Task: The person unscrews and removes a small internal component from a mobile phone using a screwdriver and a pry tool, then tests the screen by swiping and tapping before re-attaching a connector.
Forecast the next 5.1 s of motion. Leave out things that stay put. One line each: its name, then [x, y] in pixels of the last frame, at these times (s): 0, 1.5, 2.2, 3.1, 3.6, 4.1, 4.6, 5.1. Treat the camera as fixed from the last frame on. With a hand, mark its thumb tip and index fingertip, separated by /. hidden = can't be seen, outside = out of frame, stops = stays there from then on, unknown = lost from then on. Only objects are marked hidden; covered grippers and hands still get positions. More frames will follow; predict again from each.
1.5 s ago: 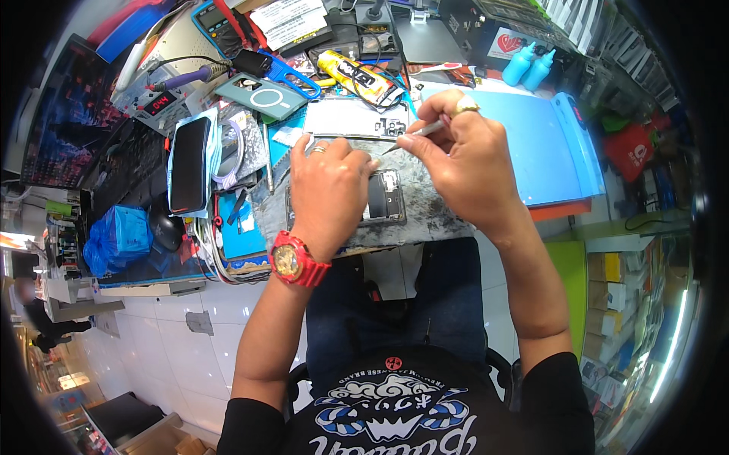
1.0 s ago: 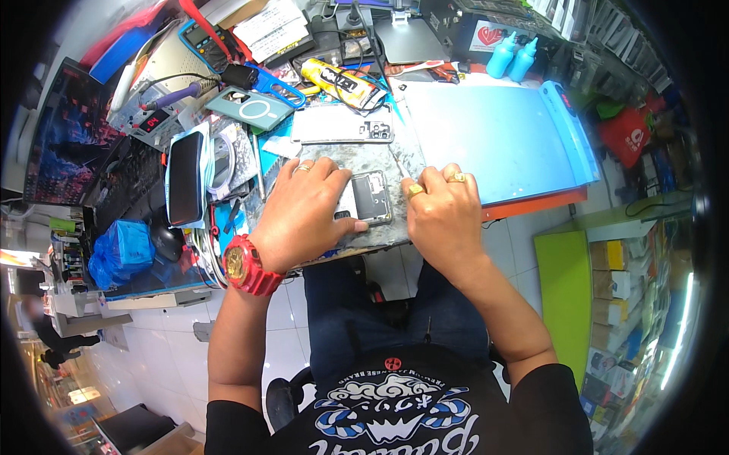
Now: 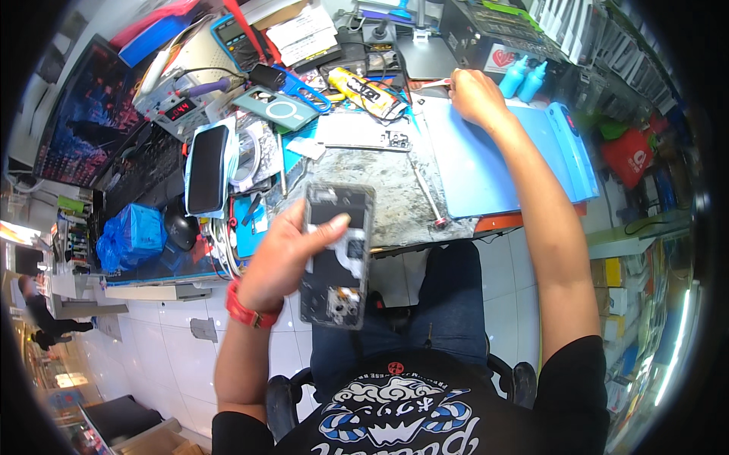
smartphone with back cover removed: [337, 256] [391, 367] [396, 375] stops
small black phone speaker module: [339, 199] [395, 336] [403, 346] [404, 343] [411, 347] [414, 351] [407, 350] [405, 351]
left hand: [346, 222]/[349, 204] [401, 352]/[401, 335] [407, 361]/[409, 344] [410, 359]/[409, 337] [415, 365]/[415, 344] [414, 369]/[403, 333] [407, 369]/[387, 345] [406, 366]/[381, 347]
right hand: [461, 89]/[458, 84] [426, 328]/[426, 313] [432, 324]/[430, 315] [420, 335]/[419, 322] [423, 329]/[421, 318] [417, 329]/[414, 318] [426, 334]/[425, 319] [433, 333]/[431, 318]

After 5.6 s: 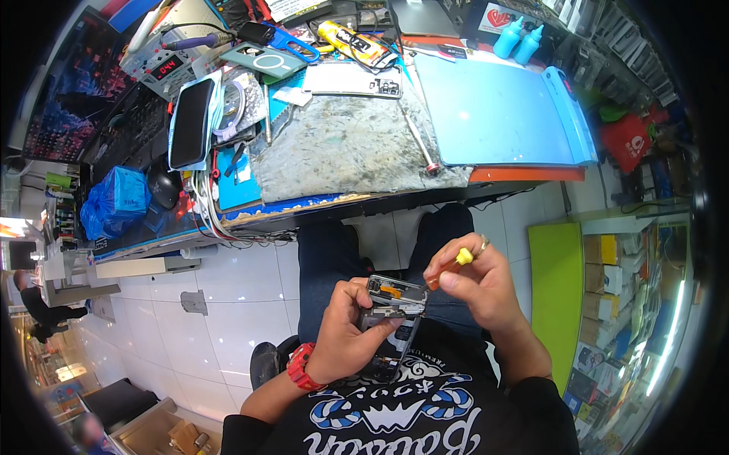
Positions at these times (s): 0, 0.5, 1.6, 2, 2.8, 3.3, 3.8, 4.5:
smartphone with back cover removed: [390, 330] [390, 330] [396, 323] [394, 324] [392, 323] [381, 319] [343, 307] [384, 322]
orange pry tool with yellow cap: [449, 270] [445, 323] [447, 299] [449, 292] [438, 277] [429, 266] [321, 175] [431, 287]
small black phone speaker module: [394, 309] [392, 310] [403, 295] [403, 293] [392, 309] [335, 241] [275, 166] [275, 166]
left hand: [397, 322]/[369, 302] [396, 323]/[370, 297] [401, 323]/[386, 269] [400, 313]/[392, 271] [395, 318]/[384, 270] [381, 310]/[376, 274] [339, 297]/[334, 269] [383, 310]/[384, 286]
right hand: [446, 275]/[445, 260] [422, 321]/[422, 312] [425, 300]/[424, 292] [424, 295]/[423, 290] [419, 318]/[412, 308] [395, 250]/[393, 232] [312, 181]/[311, 154] [405, 290]/[407, 282]

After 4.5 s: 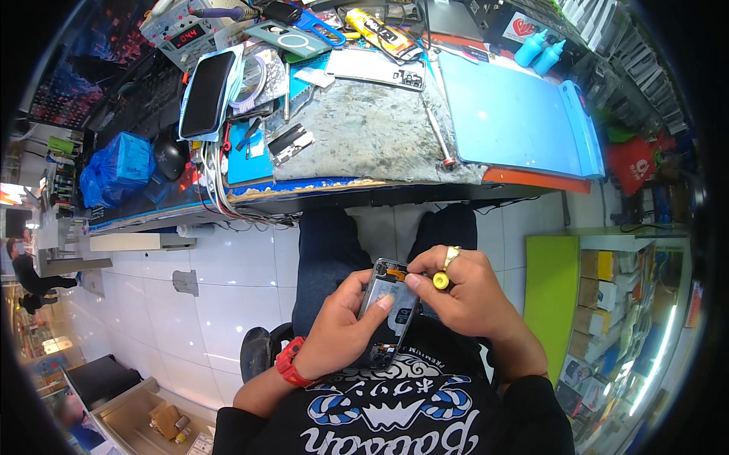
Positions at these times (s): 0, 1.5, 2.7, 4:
smartphone with back cover removed: [387, 313] [349, 244] [379, 247] [380, 246]
orange pry tool with yellow cap: [440, 280] [424, 301] [441, 283] [443, 280]
left hand: [388, 300]/[389, 276] [390, 258]/[340, 212] [346, 245]/[360, 218] [347, 246]/[362, 219]
right hand: [413, 281]/[416, 273] [398, 291]/[387, 270] [411, 275]/[411, 247] [414, 272]/[412, 245]

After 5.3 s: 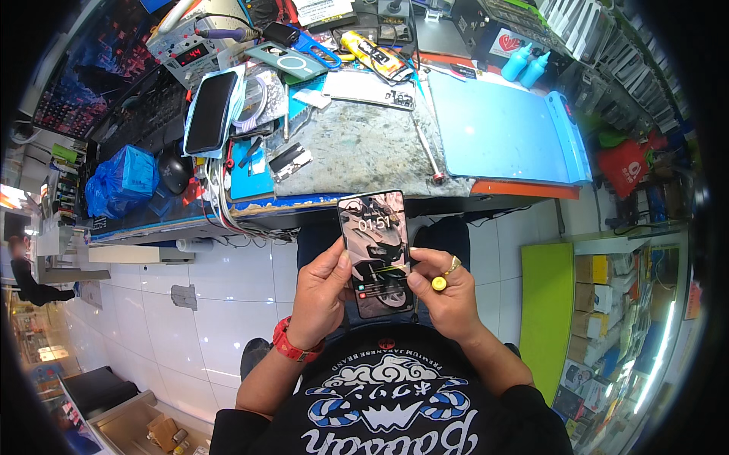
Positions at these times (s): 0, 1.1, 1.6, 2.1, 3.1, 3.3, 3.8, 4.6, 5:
smartphone with back cover removed: [377, 255] [374, 257] [373, 256] [373, 259] [352, 274] [346, 275] stops
orange pry tool with yellow cap: [439, 283] [436, 284] [436, 283] [435, 283] [416, 303] [411, 310] [413, 311] [431, 304] [437, 300]
left hand: [347, 255]/[358, 227] [344, 256]/[356, 230] [343, 256]/[355, 230] [340, 260]/[361, 240] [303, 247]/[375, 242] [293, 250]/[374, 244] stops
right hand: [410, 277]/[408, 252] [407, 280]/[405, 255] [407, 278]/[405, 254] [407, 278]/[404, 254] [387, 302]/[393, 278] [384, 309]/[394, 284] [384, 312]/[391, 289] [403, 302]/[412, 278] [408, 297]/[418, 272]

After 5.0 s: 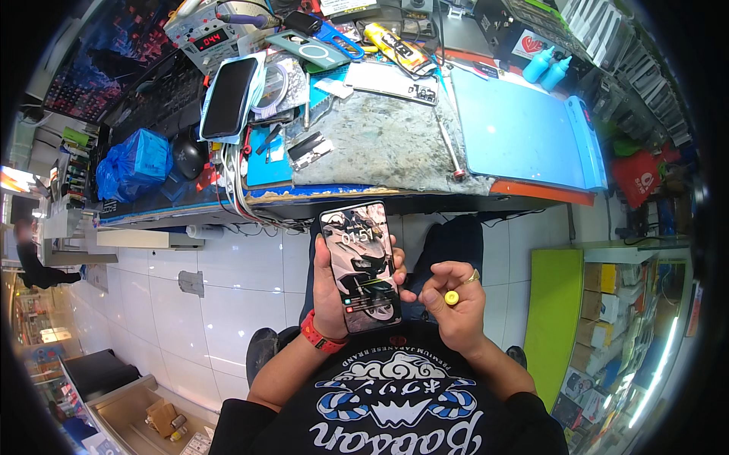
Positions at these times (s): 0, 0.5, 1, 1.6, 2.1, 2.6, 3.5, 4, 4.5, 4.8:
orange pry tool with yellow cap: [451, 298] [451, 296] [450, 296] [450, 294] [438, 280] [438, 282] [439, 283] [441, 284] [437, 290] [437, 288]
right hand: [422, 293]/[434, 269] [422, 293]/[434, 267] [422, 293]/[433, 267] [423, 289]/[426, 267] [412, 270]/[399, 254] [413, 269]/[398, 260] [414, 270]/[400, 260] [417, 270]/[405, 265] [412, 275]/[400, 272] [411, 274]/[399, 271]

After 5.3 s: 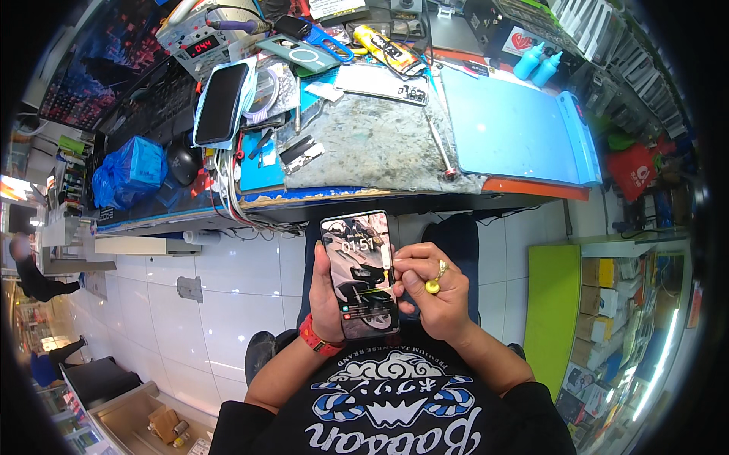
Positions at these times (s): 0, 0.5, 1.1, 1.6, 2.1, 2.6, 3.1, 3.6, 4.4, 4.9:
smartphone with back cover removed: [361, 275] [362, 275] [362, 275] [355, 266] [357, 269] [361, 273] [358, 273] [358, 273] [350, 255] [353, 258]
orange pry tool with yellow cap: [432, 287] [432, 286] [432, 285] [439, 293] [447, 302] [442, 289] [438, 292] [437, 292] [420, 348] [416, 330]
left hand: [307, 244]/[384, 238] [311, 243]/[384, 235] [311, 244]/[382, 234] [298, 241]/[380, 232] [299, 244]/[380, 230] [305, 244]/[387, 242] [303, 243]/[380, 233] [304, 244]/[382, 236] [292, 232]/[363, 206] [295, 235]/[364, 209]

